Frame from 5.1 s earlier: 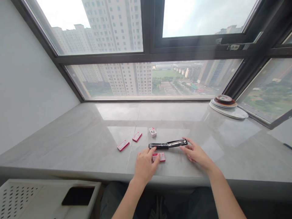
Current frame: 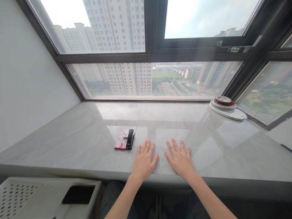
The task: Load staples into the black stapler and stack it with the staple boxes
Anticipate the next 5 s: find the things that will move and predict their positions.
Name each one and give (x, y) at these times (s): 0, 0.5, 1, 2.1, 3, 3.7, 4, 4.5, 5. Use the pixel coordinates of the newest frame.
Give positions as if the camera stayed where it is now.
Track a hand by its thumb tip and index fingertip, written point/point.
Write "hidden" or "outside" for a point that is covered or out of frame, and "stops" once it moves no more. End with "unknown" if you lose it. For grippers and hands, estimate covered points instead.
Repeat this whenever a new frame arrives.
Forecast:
black stapler: (130, 139) (130, 139) (130, 139) (130, 139) (130, 139) (139, 135) (157, 140) (167, 138) (167, 138)

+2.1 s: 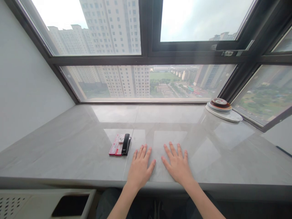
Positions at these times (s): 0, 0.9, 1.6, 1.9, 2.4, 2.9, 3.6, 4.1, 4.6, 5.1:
black stapler: (126, 144) (126, 144) (135, 139) (153, 145) (164, 142) stops
pink staple box: (119, 150) (119, 150) (119, 150) (119, 150) (119, 150) (121, 148) (163, 157) (155, 159) (162, 159) (161, 163)

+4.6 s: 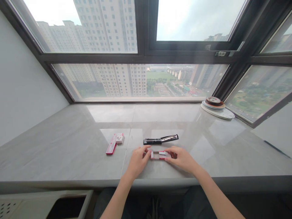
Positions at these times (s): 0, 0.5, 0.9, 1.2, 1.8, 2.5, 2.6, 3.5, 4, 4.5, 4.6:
black stapler: (161, 140) (161, 140) (164, 147) (164, 147) (165, 147) (159, 144) (163, 143) (160, 151) stops
pink staple box: (111, 148) (111, 148) (111, 148) (111, 148) (111, 148) (111, 148) (111, 148) (111, 148) (134, 157) (155, 155) (155, 155)
left hand: (152, 153)/(153, 146) (148, 146)/(146, 140) (152, 154)/(151, 149) (152, 153)/(151, 149) (152, 153)/(151, 148) (148, 151)/(150, 144) (149, 154)/(156, 147) (139, 151)/(137, 143) (135, 165)/(134, 150) (157, 165)/(160, 148) (150, 154)/(152, 141)
right hand: (166, 159)/(164, 153) (157, 155)/(156, 155) (154, 149)/(153, 148) (154, 149)/(153, 147) (177, 151)/(175, 153) (159, 145)/(162, 143) (161, 142)/(164, 141) (161, 149)/(161, 145) stops

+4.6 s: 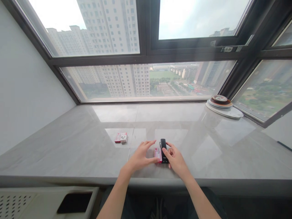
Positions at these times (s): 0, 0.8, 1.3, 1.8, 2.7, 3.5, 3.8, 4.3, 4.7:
black stapler: (164, 151) (164, 151) (163, 151) (164, 151) (179, 147) (212, 144) stops
pink staple box: (156, 157) (156, 157) (158, 161) (159, 163) (177, 158) (209, 155) stops
pink staple box: (158, 155) (158, 155) (158, 157) (159, 160) (177, 156) (209, 152) stops
pink staple box: (118, 138) (145, 155) (158, 154) (158, 154) (176, 151) (208, 147) stops
small white patterned box: (124, 137) (124, 137) (124, 137) (136, 139) (172, 141) (200, 138) stops
left hand: (153, 154)/(154, 140) (146, 161)/(146, 151) (165, 167)/(162, 148) (135, 136)/(135, 136) (176, 142)/(171, 135) (194, 139)/(188, 134) (158, 152)/(160, 146) (153, 157)/(151, 144) (152, 157)/(151, 145)
right hand: (165, 149)/(165, 144) (165, 149)/(165, 145) (166, 148)/(164, 144) (162, 165)/(164, 148) (179, 160)/(176, 153) (218, 150)/(218, 138) (172, 157)/(171, 145) unknown

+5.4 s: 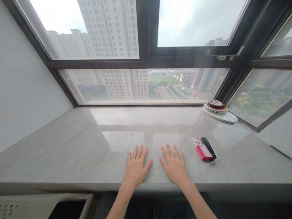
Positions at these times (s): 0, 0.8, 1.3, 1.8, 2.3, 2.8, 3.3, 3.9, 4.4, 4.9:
black stapler: (209, 148) (209, 148) (209, 148) (209, 148) (209, 148) (160, 149) (174, 154) (175, 155) (174, 157) (158, 153)
pink staple box: (206, 159) (206, 159) (206, 159) (206, 159) (206, 159) (155, 160) (150, 158) (144, 155) (145, 154) (155, 163)
pink staple box: (205, 156) (205, 156) (205, 156) (205, 156) (206, 157) (155, 158) (143, 151) (131, 144) stops
pink staple box: (204, 151) (204, 151) (204, 151) (204, 151) (204, 151) (154, 152) (142, 150) (122, 152) (122, 155) (122, 155)
small white patterned box: (197, 142) (197, 142) (197, 142) (197, 142) (197, 142) (154, 142) (145, 142) (145, 139) stops

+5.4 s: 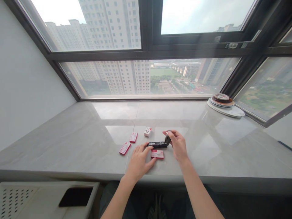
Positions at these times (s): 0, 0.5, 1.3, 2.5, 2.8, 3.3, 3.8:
black stapler: (161, 144) (166, 144) (166, 144) (166, 144) (168, 145) (158, 142) (156, 143)
pink staple box: (157, 154) (156, 155) (156, 155) (160, 155) (160, 155) (160, 155) (134, 152)
left hand: (154, 158)/(155, 148) (154, 160)/(154, 152) (155, 160)/(154, 150) (153, 153)/(151, 159) (159, 155)/(156, 149) (163, 161)/(158, 148) (137, 152)/(135, 152)
right hand: (169, 134)/(166, 134) (164, 152)/(165, 157) (157, 145)/(157, 146) (168, 154)/(170, 160) (178, 150)/(179, 150) (156, 142)/(159, 141) (154, 145)/(159, 143)

